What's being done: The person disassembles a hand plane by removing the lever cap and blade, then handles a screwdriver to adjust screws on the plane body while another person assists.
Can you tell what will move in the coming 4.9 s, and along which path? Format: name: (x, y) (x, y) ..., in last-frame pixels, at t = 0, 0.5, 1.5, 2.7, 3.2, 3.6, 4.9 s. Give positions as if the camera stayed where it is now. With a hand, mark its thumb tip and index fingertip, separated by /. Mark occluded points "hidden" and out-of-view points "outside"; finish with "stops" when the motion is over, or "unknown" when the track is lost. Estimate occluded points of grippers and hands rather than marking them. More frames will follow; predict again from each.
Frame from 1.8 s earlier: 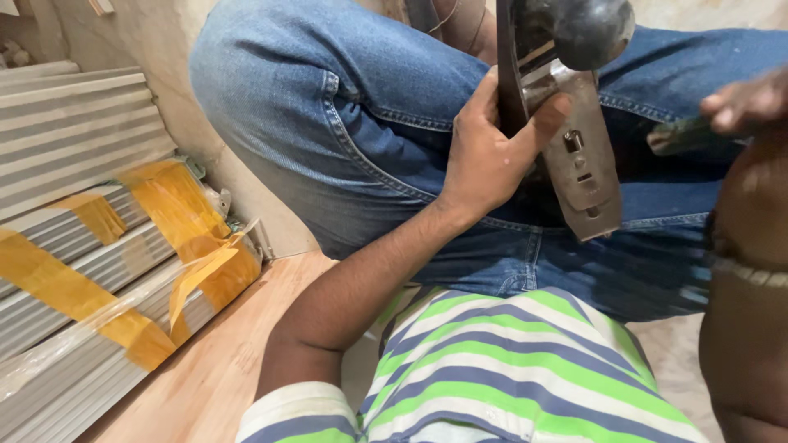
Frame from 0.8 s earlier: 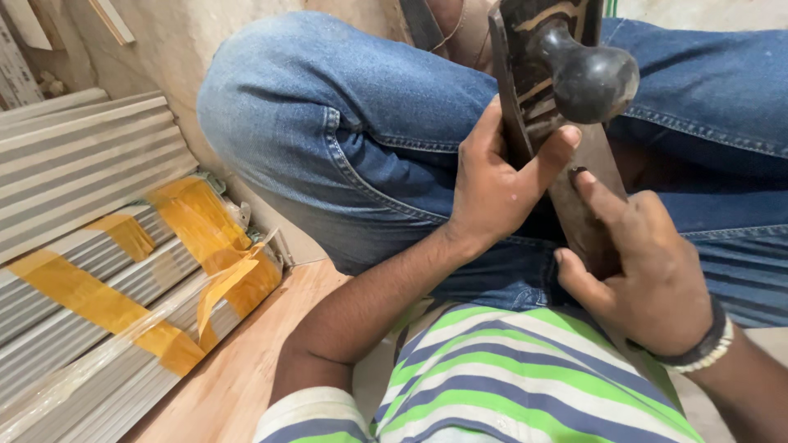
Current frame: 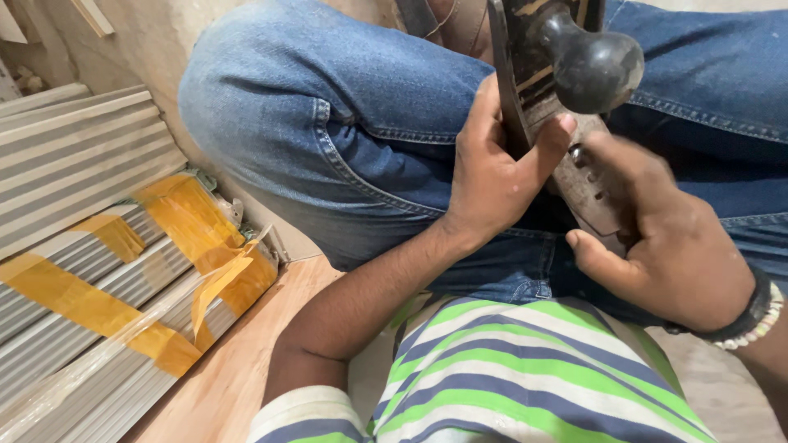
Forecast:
hand plane body with black knob: (532, 84) (525, 91) (521, 125) (692, 117) (578, 32) (554, 7) outside
slotted steel plane blade assembly: (587, 175) (587, 179) (587, 204) (707, 213) (679, 79) (746, 30) outside
left hand: (569, 124)/(539, 84) (570, 133)/(532, 80) (572, 163)/(530, 118) (689, 197)/(680, 120) (632, 86)/(613, 60) (609, 39)/(579, 29) (608, 33)/(591, 2)
right hand: (575, 241)/(606, 136) (614, 178)/(608, 143) (599, 163)/(566, 183) (756, 161)/(655, 188) (654, 133)/(667, 40) outside/(725, 37) outside/(760, 49)

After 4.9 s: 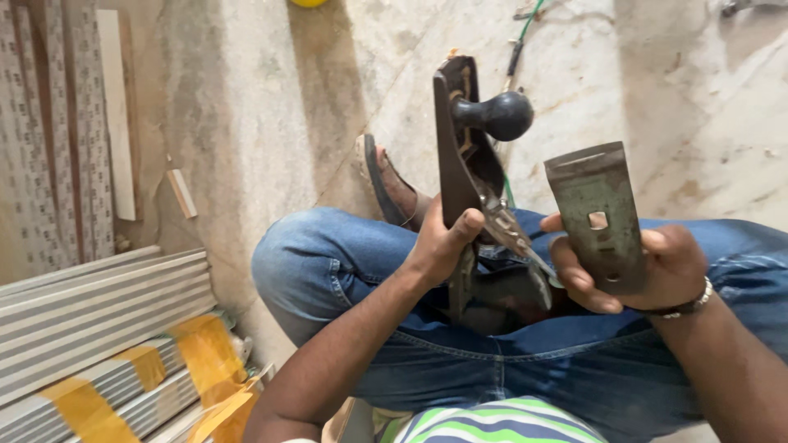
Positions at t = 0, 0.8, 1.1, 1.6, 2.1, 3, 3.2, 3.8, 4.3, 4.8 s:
hand plane body with black knob: (463, 197) (457, 188) (454, 183) (453, 179) (451, 180) (457, 181) (456, 180) (460, 186) (459, 185) (466, 193)
slotted steel plane blade assembly: (597, 219) (593, 208) (583, 193) (573, 190) (569, 190) (530, 200) (534, 196) (539, 202) (562, 205) (522, 204)
left hand: (475, 220)/(483, 198) (467, 209)/(480, 198) (464, 199)/(477, 204) (453, 191)/(478, 204) (452, 191)/(478, 204) (456, 193)/(480, 200) (458, 195)/(479, 202) (466, 203)/(482, 190) (467, 208)/(481, 182) (432, 197)/(482, 187)
right hand: (657, 234)/(550, 228) (639, 222)/(546, 209) (629, 206)/(571, 186) (618, 205)/(565, 190) (615, 208)/(553, 191) (534, 241)/(536, 188) (547, 235)/(538, 189) (554, 234)/(550, 176) (590, 208)/(536, 197) (526, 244)/(525, 187)

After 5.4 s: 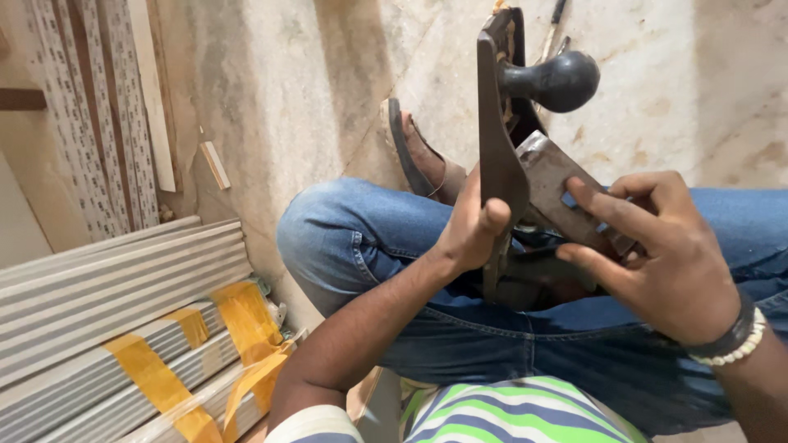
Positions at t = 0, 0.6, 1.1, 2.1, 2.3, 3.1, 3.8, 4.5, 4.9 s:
hand plane body with black knob: (505, 172) (505, 182) (505, 188) (507, 195) (517, 199) (525, 208) (530, 188) (562, 159) (544, 150)
slotted steel plane blade assembly: (569, 197) (564, 196) (567, 199) (568, 212) (571, 212) (573, 233) (577, 219) (609, 220) (624, 199)
left hand: (494, 211)/(515, 154) (520, 241)/(516, 164) (533, 251)/(515, 164) (539, 255)/(531, 177) (555, 253)/(539, 184) (558, 276)/(556, 199) (535, 211)/(542, 181) (571, 193)/(539, 173) (555, 188)/(535, 181)
right hand: (568, 262)/(580, 189) (555, 268)/(566, 186) (561, 273)/(568, 185) (561, 257)/(564, 199) (565, 246)/(573, 198) (566, 270)/(572, 224) (568, 252)/(575, 202) (577, 245)/(591, 193) (606, 217)/(591, 174)

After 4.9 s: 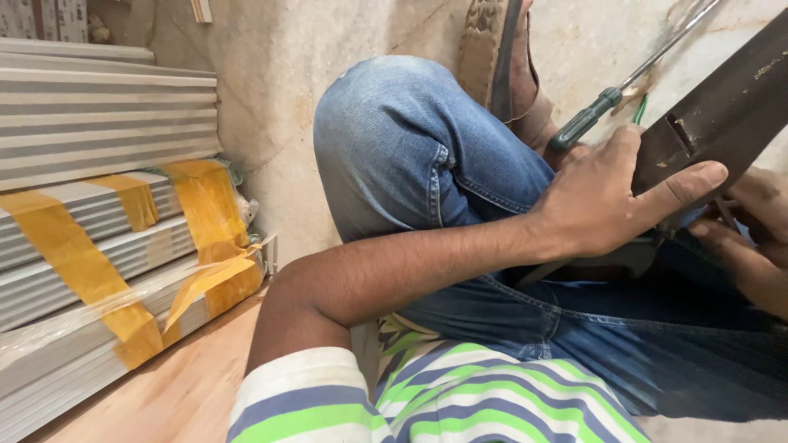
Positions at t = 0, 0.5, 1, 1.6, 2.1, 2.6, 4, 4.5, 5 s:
hand plane body with black knob: (696, 129) (713, 130) (723, 124) (738, 116) (733, 144) (732, 143) (717, 124) (724, 122) (736, 126)
left hand: (719, 184)/(637, 162) (733, 191)/(643, 151) (754, 178)/(668, 134) (776, 171)/(681, 116) (760, 204)/(681, 133) (714, 139)/(673, 155) (730, 193)/(666, 105) (743, 186)/(667, 107) (750, 191)/(674, 102)
right hand: (692, 228)/(700, 175) (708, 213)/(711, 186) (739, 192)/(748, 205) (752, 182)/(765, 187) (708, 179)/(723, 156) (715, 190)/(735, 169) (735, 186)/(725, 162) (750, 194)/(741, 186) (738, 204)/(715, 171)

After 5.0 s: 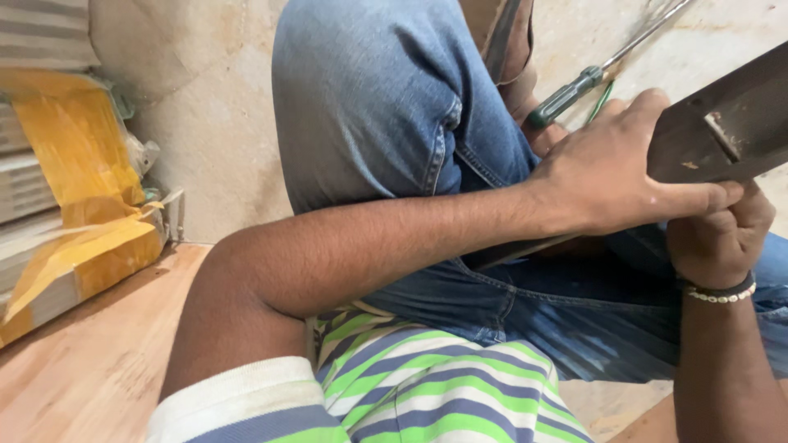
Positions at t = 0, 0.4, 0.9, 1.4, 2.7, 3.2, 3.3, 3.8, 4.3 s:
hand plane body with black knob: (717, 135) (713, 138) (704, 129) (697, 131) (728, 177) (727, 169) (730, 167) (710, 173) (741, 190)
left hand: (722, 202)/(656, 101) (718, 204)/(653, 113) (718, 199)/(646, 117) (712, 199)/(655, 112) (740, 256)/(686, 155) (738, 242)/(676, 150) (739, 238)/(676, 145) (746, 247)/(679, 173) (746, 256)/(719, 164)
right hand: (709, 213)/(685, 177) (707, 222)/(689, 193) (701, 205)/(688, 199) (684, 202)/(672, 203) (707, 197)/(699, 182) (726, 188)/(684, 178) (701, 192)/(682, 178) (683, 198)/(660, 192) (699, 217)/(673, 209)

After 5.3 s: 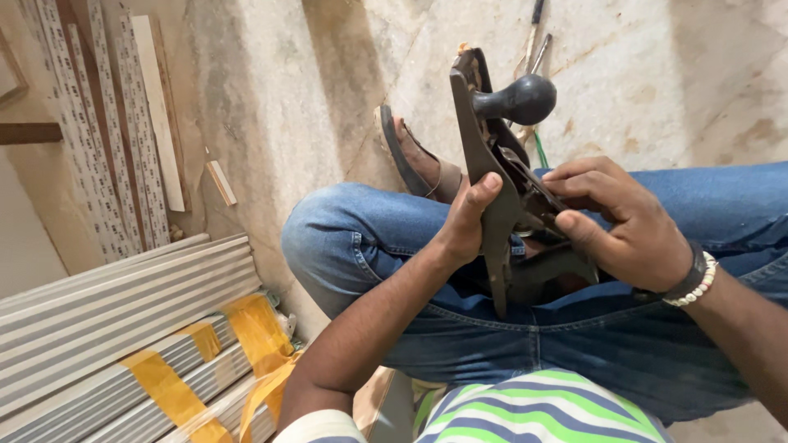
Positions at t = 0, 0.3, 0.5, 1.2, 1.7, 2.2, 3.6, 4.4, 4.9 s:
hand plane body with black knob: (490, 172) (489, 180) (489, 183) (493, 186) (472, 39) outside (463, 41) stops
slotted steel plane blade assembly: (544, 197) (546, 195) (547, 193) (546, 194) (680, 62) (639, 43) (474, 26) (412, 4) (447, 22)
green-handled screwdriver: (539, 59) (539, 59) (539, 59) (539, 59) (539, 59) (539, 59) (539, 59) (617, 57) (604, 83)
left hand: (493, 181)/(518, 170) (504, 195)/(526, 174) (504, 197)/(526, 180) (526, 201)/(529, 179) outside/(492, 17) outside outside outside outside
right hand: (559, 219)/(553, 193) (558, 238)/(558, 193) (558, 244)/(558, 194) (554, 235)/(560, 193) (721, 37)/(693, 26) (670, 27)/(649, 16) (573, 71)/(557, 92) (643, 101)/(630, 73) (653, 99)/(627, 96)

